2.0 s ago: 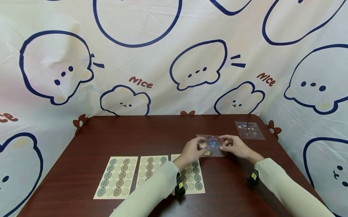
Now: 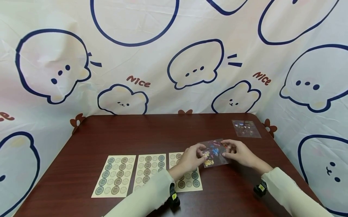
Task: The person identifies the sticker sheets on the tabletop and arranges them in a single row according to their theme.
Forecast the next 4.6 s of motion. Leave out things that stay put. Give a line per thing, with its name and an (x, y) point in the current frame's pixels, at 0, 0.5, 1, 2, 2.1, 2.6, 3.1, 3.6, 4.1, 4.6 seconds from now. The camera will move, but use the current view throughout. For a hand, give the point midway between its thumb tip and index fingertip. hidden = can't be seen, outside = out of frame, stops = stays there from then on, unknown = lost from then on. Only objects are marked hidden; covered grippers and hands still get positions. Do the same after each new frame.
clear sheet of colorful stickers: (214, 153) (216, 156) (217, 160) (216, 167) stops
left hand: (203, 152) (204, 155) (204, 159) (205, 166) stops
right hand: (218, 148) (219, 151) (220, 155) (220, 163) stops

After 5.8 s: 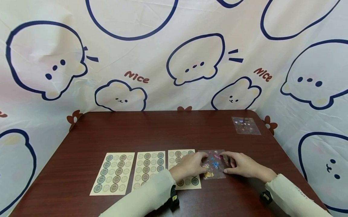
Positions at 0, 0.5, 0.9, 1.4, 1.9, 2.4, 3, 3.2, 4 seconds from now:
clear sheet of silvery stickers: (246, 125) (246, 125) (246, 125) (246, 125) (242, 126) (228, 128) (220, 133) (219, 133) (209, 133)
left hand: (204, 162) (207, 158) (209, 155) (210, 152) (210, 150) (206, 147) (202, 141) (200, 141) (193, 135)
right hand: (218, 162) (221, 156) (232, 143) (245, 134) (245, 137) (230, 140) (228, 133) (226, 133) (214, 134)

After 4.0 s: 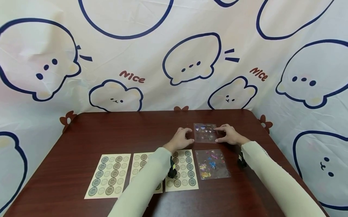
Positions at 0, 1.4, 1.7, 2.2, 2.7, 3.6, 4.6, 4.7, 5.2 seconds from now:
clear sheet of silvery stickers: (206, 133) (200, 136) stops
right hand: (211, 134) (206, 137) (206, 136) (205, 136) stops

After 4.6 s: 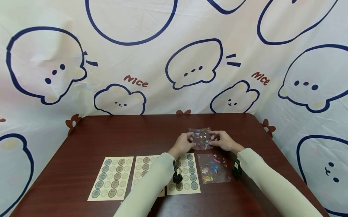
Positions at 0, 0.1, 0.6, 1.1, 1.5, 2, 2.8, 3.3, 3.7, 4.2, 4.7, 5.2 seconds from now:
clear sheet of silvery stickers: (201, 139) (201, 139) (202, 138) (202, 138) (203, 140) (204, 140) (208, 143) (210, 145) (212, 146) (215, 147) (219, 149) (223, 150)
left hand: (191, 138) (191, 138) (192, 136) (192, 137) (192, 139) (194, 140) (198, 143) (200, 145) (203, 146) (206, 148) (210, 150) (214, 153)
right hand: (206, 137) (205, 138) (206, 137) (207, 137) (207, 138) (208, 139) (212, 142) (213, 144) (216, 145) (220, 146) (223, 148) (227, 148)

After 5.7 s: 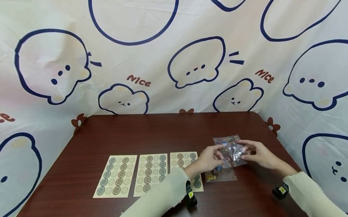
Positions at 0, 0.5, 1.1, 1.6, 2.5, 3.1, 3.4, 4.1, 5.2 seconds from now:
clear sheet of silvery stickers: (230, 151) (235, 154) (240, 156) (244, 159) (246, 162) (248, 164) stops
left hand: (221, 154) (227, 157) (230, 158) (234, 161) (236, 163) (238, 164) (238, 166) (239, 169) (237, 170)
right hand: (235, 149) (240, 152) (247, 153) (250, 157) (253, 159) (254, 162) (253, 164) stops

